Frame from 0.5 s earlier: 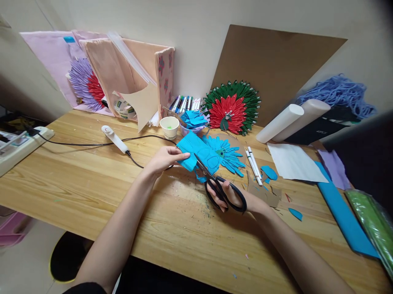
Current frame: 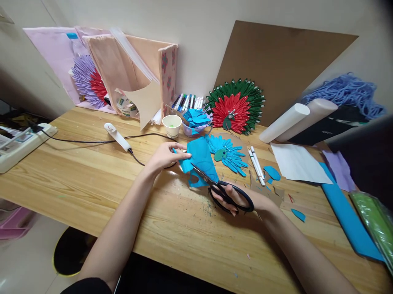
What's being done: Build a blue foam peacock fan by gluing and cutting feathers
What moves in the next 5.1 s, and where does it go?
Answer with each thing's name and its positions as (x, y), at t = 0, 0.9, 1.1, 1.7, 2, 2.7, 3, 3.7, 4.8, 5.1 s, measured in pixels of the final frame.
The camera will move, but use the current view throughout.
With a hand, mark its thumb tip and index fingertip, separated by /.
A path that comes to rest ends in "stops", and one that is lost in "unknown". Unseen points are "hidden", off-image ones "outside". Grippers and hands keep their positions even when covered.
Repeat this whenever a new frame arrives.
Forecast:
black scissors: (216, 185) (217, 178) (215, 178) (213, 178) (212, 179) (212, 181) (213, 181) (213, 180) (249, 183) (243, 195)
blue foam sheet with cutouts: (200, 161) (197, 152) (196, 153) (193, 155) (192, 157) (189, 170) (188, 167) (197, 157) stops
small rounded blue foam cutout: hidden hidden hidden hidden hidden hidden hidden (188, 158) (216, 172) (211, 170)
left hand: (194, 156)/(188, 150) (197, 151)/(193, 155) (200, 155)/(194, 153) (196, 155)/(192, 154) (197, 156)/(193, 159) (197, 163)/(191, 165) (193, 161)/(188, 165) (194, 160)/(189, 163) (219, 170)/(213, 171) (214, 168)/(209, 172)
right hand: (227, 189)/(220, 202) (226, 182)/(217, 192) (227, 182)/(214, 194) (221, 185)/(215, 193) (227, 185)/(212, 195) (223, 189)/(213, 196) (214, 191)/(215, 195) (214, 187)/(213, 193) (279, 190)/(232, 198) (279, 198)/(238, 215)

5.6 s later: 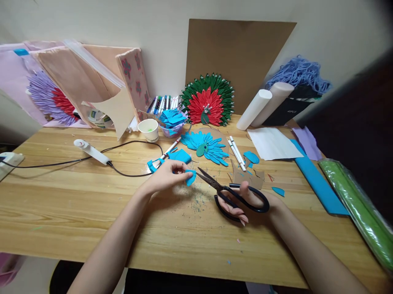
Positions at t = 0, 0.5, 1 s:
right hand: (250, 185)/(228, 213) (241, 178)/(230, 205) (236, 180)/(223, 206)

